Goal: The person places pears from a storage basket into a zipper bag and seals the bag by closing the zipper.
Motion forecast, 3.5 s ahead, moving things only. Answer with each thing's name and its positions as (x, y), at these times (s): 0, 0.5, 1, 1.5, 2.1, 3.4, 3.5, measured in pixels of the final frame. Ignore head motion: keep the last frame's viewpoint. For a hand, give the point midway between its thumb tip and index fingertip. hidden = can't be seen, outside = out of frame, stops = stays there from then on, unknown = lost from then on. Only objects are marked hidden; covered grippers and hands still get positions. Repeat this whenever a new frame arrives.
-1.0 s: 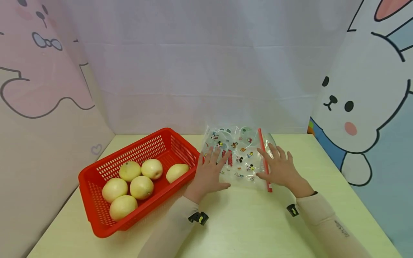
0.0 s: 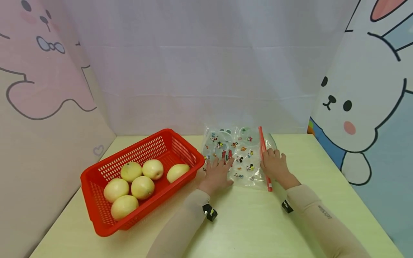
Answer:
clear printed bag with red zipper: (239, 157) (236, 146) (233, 148) (235, 151) (237, 155) (245, 150) (250, 149)
left hand: (232, 170) (240, 152) (242, 143) (240, 146) (237, 145) (214, 142) (215, 142)
right hand: (263, 158) (258, 146) (248, 146) (245, 149) (258, 147) (288, 132) (290, 128)

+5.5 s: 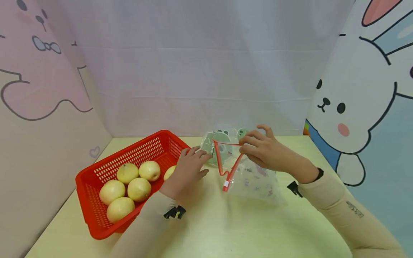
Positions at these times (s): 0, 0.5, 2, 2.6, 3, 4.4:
oblong yellow pear: (171, 173) (171, 173) (175, 173) (172, 161) (171, 163) (183, 146)
left hand: (209, 164) (179, 159) (178, 174) (172, 169) (172, 167) (185, 148)

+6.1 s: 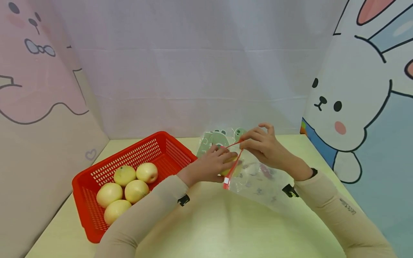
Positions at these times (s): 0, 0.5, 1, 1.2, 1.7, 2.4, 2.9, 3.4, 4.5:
clear printed bag with red zipper: (255, 178) (254, 176) (251, 173) (249, 172) (246, 169) (241, 167) (241, 167) hidden (241, 168)
oblong yellow pear: (231, 166) (229, 167) (231, 165) (228, 166) (225, 166) (255, 170) stops
left hand: (232, 171) (231, 168) (230, 166) (228, 165) (225, 165) (220, 159) (222, 159) (209, 153) (152, 151)

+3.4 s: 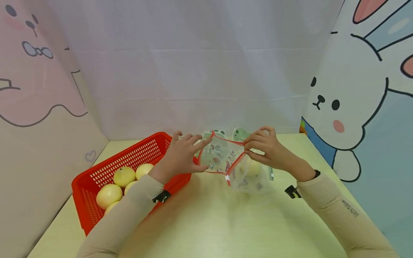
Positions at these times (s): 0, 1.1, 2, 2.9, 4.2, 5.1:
yellow pear with pink blush: (145, 173) (145, 173) (148, 174) (150, 166) (187, 147) (216, 157)
left hand: (209, 153) (152, 152) (152, 170) (152, 164) (187, 147) (216, 159)

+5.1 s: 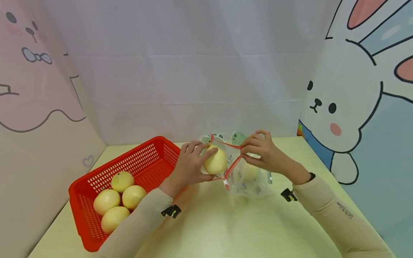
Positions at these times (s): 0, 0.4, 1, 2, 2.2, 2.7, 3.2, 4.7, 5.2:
yellow pear with pink blush: (215, 161) (214, 166) (213, 174) (233, 180) stops
left hand: (215, 163) (215, 171) (214, 179) (212, 180) (212, 179) (213, 178) (206, 174) (137, 161) (124, 169)

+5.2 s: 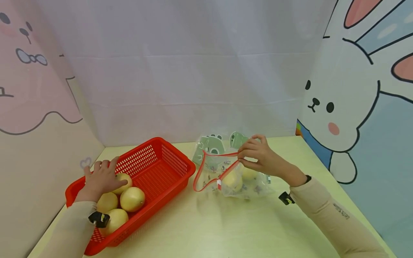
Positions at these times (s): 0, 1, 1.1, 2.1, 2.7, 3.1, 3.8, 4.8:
greenish-yellow spotted pear: (121, 183) (122, 183) (122, 183) (124, 184) (120, 176) (126, 167) (152, 160) (194, 162)
left hand: (122, 171) (126, 182) (125, 182) (127, 183) (122, 175) (128, 167) (152, 161) (191, 166)

